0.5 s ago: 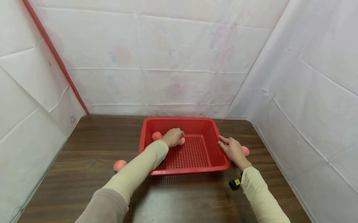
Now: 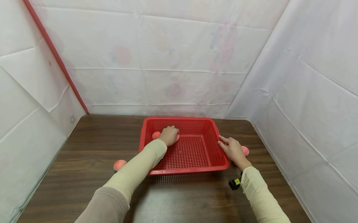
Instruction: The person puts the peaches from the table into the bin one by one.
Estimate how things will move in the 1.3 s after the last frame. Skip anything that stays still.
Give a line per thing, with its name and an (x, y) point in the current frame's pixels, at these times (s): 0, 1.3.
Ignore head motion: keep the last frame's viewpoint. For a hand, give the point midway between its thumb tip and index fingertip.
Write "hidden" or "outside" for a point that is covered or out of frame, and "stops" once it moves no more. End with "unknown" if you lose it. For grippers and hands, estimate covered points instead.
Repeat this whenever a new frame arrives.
left hand: (173, 135) (167, 130)

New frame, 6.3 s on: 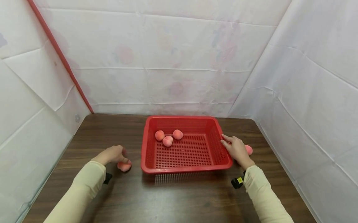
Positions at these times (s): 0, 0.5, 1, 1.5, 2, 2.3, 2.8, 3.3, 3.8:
pink peach: (124, 165) (124, 167) (124, 163) (125, 156) (126, 143) (126, 135) (132, 127) (140, 123) (151, 120)
left hand: (121, 161) (121, 164) (120, 161) (122, 154) (122, 141) (121, 132) (127, 124) (136, 120) (147, 118)

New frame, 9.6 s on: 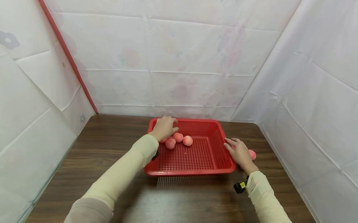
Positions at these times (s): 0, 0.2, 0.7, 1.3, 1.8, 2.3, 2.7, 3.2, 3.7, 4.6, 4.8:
left hand: (173, 126) (170, 125) (162, 125) (153, 125) (148, 128) (145, 131) (144, 134) (144, 136) stops

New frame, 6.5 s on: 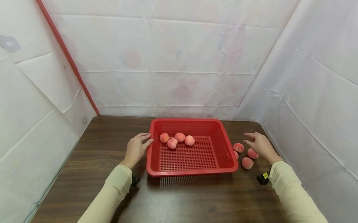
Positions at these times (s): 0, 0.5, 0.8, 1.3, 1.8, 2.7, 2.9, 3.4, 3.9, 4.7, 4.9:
pink peach: (252, 154) (252, 154) (252, 154) (252, 154) (252, 153) (252, 153) (253, 152) (255, 148) (257, 144) (253, 135) (251, 133)
right hand: (241, 138) (244, 143) (245, 146) (247, 150) (247, 152) (248, 153) (250, 152) (252, 148) (253, 144) (249, 134) (248, 132)

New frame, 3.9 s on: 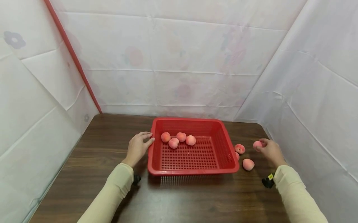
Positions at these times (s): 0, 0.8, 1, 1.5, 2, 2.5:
pink peach: (258, 146) (255, 136) (253, 135) (250, 130) (248, 126) (240, 122)
right hand: (254, 145) (251, 136) (250, 134) (247, 129) (244, 125) (236, 120)

